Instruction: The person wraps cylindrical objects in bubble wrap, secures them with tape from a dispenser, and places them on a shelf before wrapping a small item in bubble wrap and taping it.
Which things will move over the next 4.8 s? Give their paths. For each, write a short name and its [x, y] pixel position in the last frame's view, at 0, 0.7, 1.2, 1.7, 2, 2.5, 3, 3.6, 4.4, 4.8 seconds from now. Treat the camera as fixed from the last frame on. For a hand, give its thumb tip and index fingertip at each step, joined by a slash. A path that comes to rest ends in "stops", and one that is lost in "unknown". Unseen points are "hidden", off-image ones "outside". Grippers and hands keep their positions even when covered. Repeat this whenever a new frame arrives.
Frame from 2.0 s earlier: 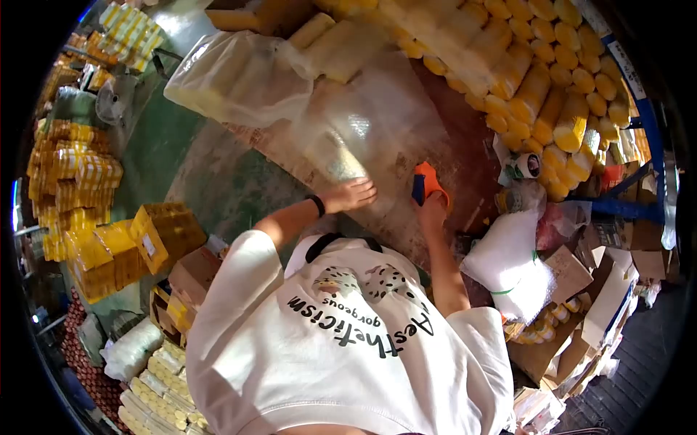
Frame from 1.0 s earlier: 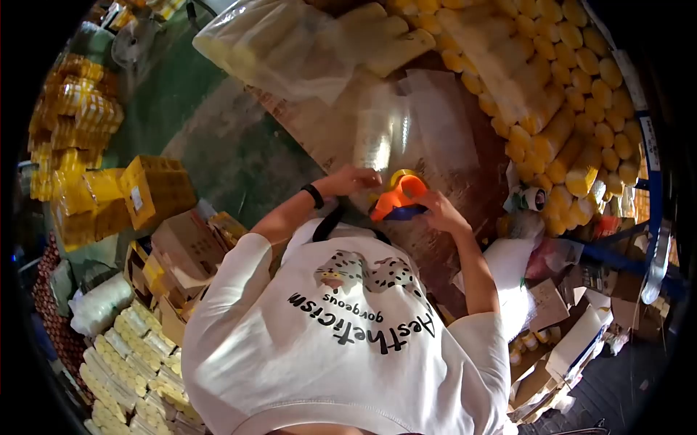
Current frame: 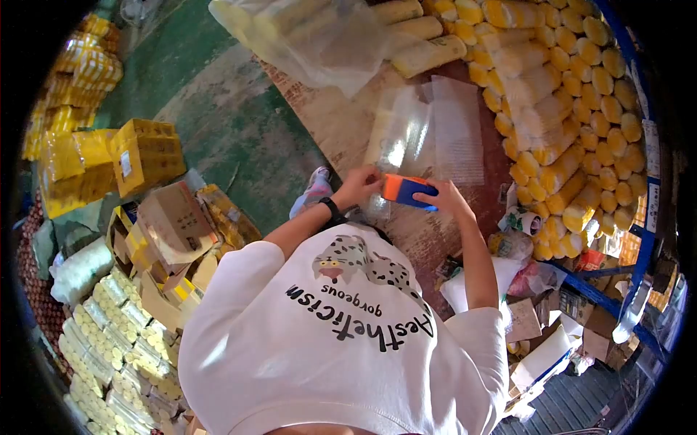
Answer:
orange and blue tape dispenser: [411, 191] [410, 193] [417, 195] [416, 192] [394, 190] [361, 173] [352, 165] [352, 168] [363, 162] [345, 145]
bubble-wrapped cylinder: [391, 141] [394, 144] [394, 142] [394, 146] [388, 136] [364, 124] [360, 120] [352, 120] [353, 115] [346, 98]
left hand: [381, 183]/[377, 180] [383, 184]/[372, 155] [383, 184]/[370, 151] [377, 183]/[369, 151] [375, 172]/[357, 144] [345, 135]/[336, 122] [338, 131]/[331, 120] [332, 172]/[316, 133] [322, 147]/[316, 123] [321, 148]/[316, 106]
right hand: [414, 197]/[424, 186] [413, 194]/[425, 187] [421, 196]/[427, 188] [408, 185]/[427, 193] [390, 183]/[406, 192] [362, 171]/[377, 179] [354, 165]/[372, 170] [355, 169]/[372, 173] [364, 159]/[382, 170] [347, 143]/[365, 153]

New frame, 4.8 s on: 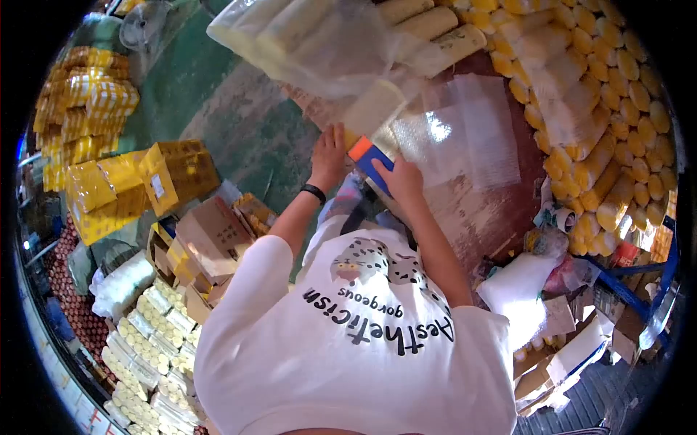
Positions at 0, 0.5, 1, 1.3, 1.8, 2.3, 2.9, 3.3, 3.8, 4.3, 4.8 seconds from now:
orange and blue tape dispenser: [372, 162] [382, 179] [360, 157] [381, 166] [440, 217] [471, 253] [464, 262] [483, 255] [483, 267] [475, 253] [487, 228]
bubble-wrapped cylinder: [367, 115] [370, 120] [366, 114] [376, 108] [401, 135] [449, 183] [459, 191] stops
left hand: [350, 164]/[338, 124] [347, 162]/[334, 116] [343, 155]/[336, 114] [345, 156]/[343, 117] [381, 173]/[369, 144] [416, 228]/[408, 188] [469, 235]/[471, 231] [507, 227]/[503, 229] [464, 272]/[476, 256] [456, 207]/[456, 206] [456, 158]/[451, 159]
right hand: [375, 161]/[394, 168] [381, 174]/[395, 184] [365, 144]/[377, 147] [380, 156]/[398, 166] [450, 215]/[448, 230] [484, 255]/[478, 254] [460, 275]/[478, 263] [478, 268]/[495, 259] [469, 285]/[495, 275] [476, 262]/[491, 258] [491, 232]/[497, 237]

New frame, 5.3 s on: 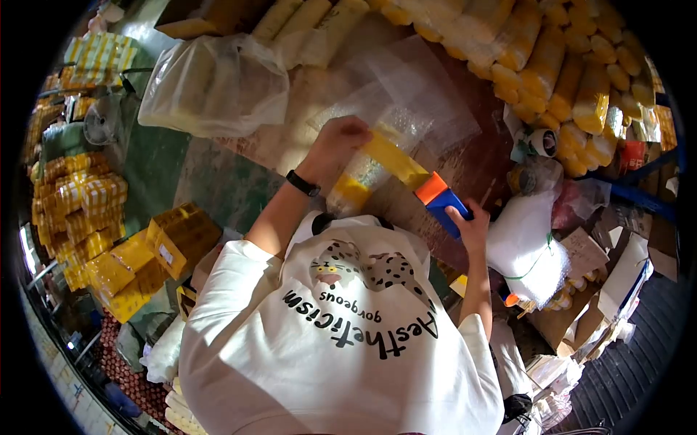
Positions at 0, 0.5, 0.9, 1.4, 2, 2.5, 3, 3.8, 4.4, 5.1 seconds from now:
orange and blue tape dispenser: [443, 203] [428, 202] [428, 201] [426, 189] [414, 186] [376, 163] [387, 167] [317, 152] [335, 166] [316, 155]
bubble-wrapped cylinder: [368, 169] [368, 169] [368, 169] [368, 169] [388, 162] [347, 137] [339, 137] [282, 148] [282, 132] [282, 136]
left hand: [369, 136]/[368, 135] [360, 158]/[356, 155] [360, 153]/[357, 153] [364, 141]/[359, 141] [380, 187]/[362, 145] [332, 178]/[313, 146] [335, 175]/[319, 136] [301, 169]/[286, 136] [288, 157]/[276, 122] [290, 161]/[277, 120]
right hand: [447, 206]/[458, 206] [430, 206]/[445, 201] [429, 205]/[445, 194] [426, 194]/[445, 188] [411, 181]/[431, 192] [377, 159]/[399, 170] [387, 163]/[408, 174] [310, 149]/[342, 154] [330, 160]/[355, 167] [307, 148]/[338, 152]

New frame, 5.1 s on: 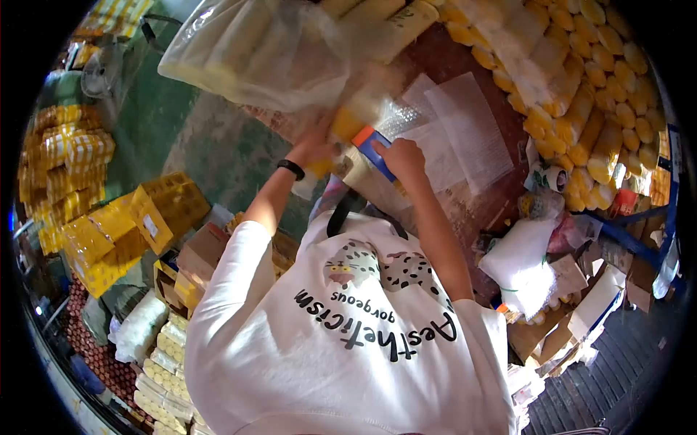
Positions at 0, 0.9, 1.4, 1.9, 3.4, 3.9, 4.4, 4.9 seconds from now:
orange and blue tape dispenser: [376, 151] [380, 151] [386, 174] [382, 168] [465, 221] [496, 277] [477, 206] [482, 224]
bubble-wrapped cylinder: [346, 124] [331, 130] [338, 139] [338, 141] [356, 148] [356, 148] [407, 153] [411, 193]
clear bubble wrap sheet: [431, 150] [431, 150] [431, 150] [431, 150] [466, 177] [550, 175] [523, 184] [523, 184]
left hand: [339, 150]/[335, 104] [336, 148]/[351, 118] [333, 150]/[350, 114] [335, 154]/[351, 116] [447, 180]/[478, 159] [481, 158]/[504, 138] [384, 173]/[397, 121] [399, 213]/[407, 158]
right hand: [371, 143]/[396, 153] [373, 125]/[389, 123] [383, 164]/[409, 179] [372, 145]/[390, 146] [482, 221]/[473, 218] [509, 286]/[505, 280] [465, 211]/[477, 213] [435, 235]/[457, 187]

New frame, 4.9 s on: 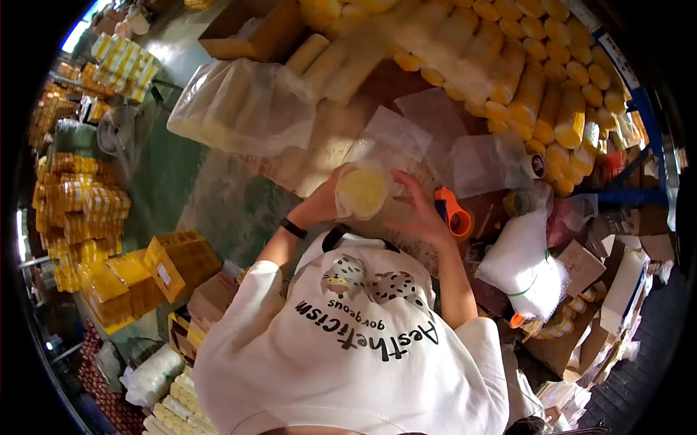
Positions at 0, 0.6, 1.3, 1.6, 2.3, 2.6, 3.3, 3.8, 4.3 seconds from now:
orange and blue tape dispenser: [452, 213] [452, 213] [452, 213] [452, 213] [452, 213] [452, 213] [452, 213] [454, 245] [422, 263]
bubble-wrapped cylinder: [360, 191] [363, 194] [370, 190] [374, 191] [375, 193] [376, 196] [383, 197] [391, 200] [389, 203]
left hand: [358, 215]/[355, 165] [364, 204]/[369, 166] [360, 199]/[355, 190] [368, 207]/[365, 199] [365, 218]/[369, 203] [371, 218]/[372, 204] [382, 216]/[383, 203] [395, 223]/[396, 208] [367, 208]/[385, 207]
right hand: [387, 222]/[395, 173] [378, 214]/[386, 174] [378, 203]/[393, 197] [385, 202]/[391, 202] [387, 201]/[392, 197] [383, 186]/[383, 180] [433, 221]/[458, 213] [472, 259]/[457, 241] [429, 290]/[437, 262]

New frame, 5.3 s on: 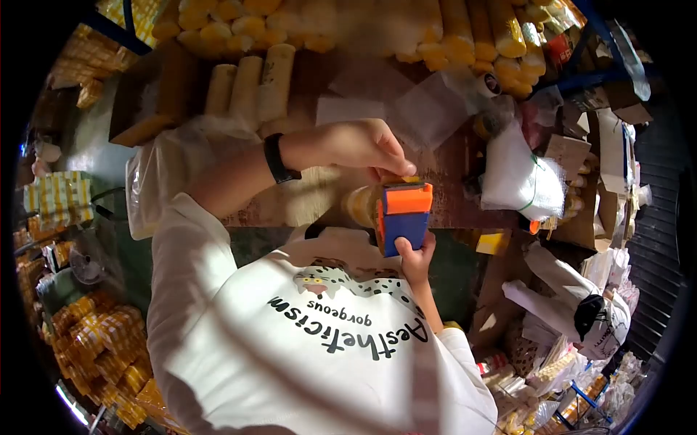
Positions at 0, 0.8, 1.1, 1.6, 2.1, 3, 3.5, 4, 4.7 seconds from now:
orange and blue tape dispenser: [403, 217] [396, 203] [400, 216] [389, 206] [406, 208] [369, 224] [384, 224] [415, 208] [422, 202]
strip of yellow tape: [401, 179] [383, 150] [375, 145] [362, 136] [374, 172] [333, 164] [350, 186] [370, 70] [365, 175]
left hand: [411, 172]/[401, 180] [381, 148]/[386, 143] [376, 191]/[387, 193] [362, 102]/[356, 105] [388, 208]/[390, 211] [338, 142]/[331, 141] [348, 211]/[357, 210] [372, 158]/[361, 102] [381, 237]/[361, 175]
right hand: [397, 238]/[399, 227] [383, 217]/[382, 209] [383, 223]/[381, 215] [379, 220]/[376, 213] [389, 217]/[382, 213] [364, 240]/[368, 229] [369, 231]/[367, 226] [412, 208]/[395, 206] [443, 204]/[428, 187]

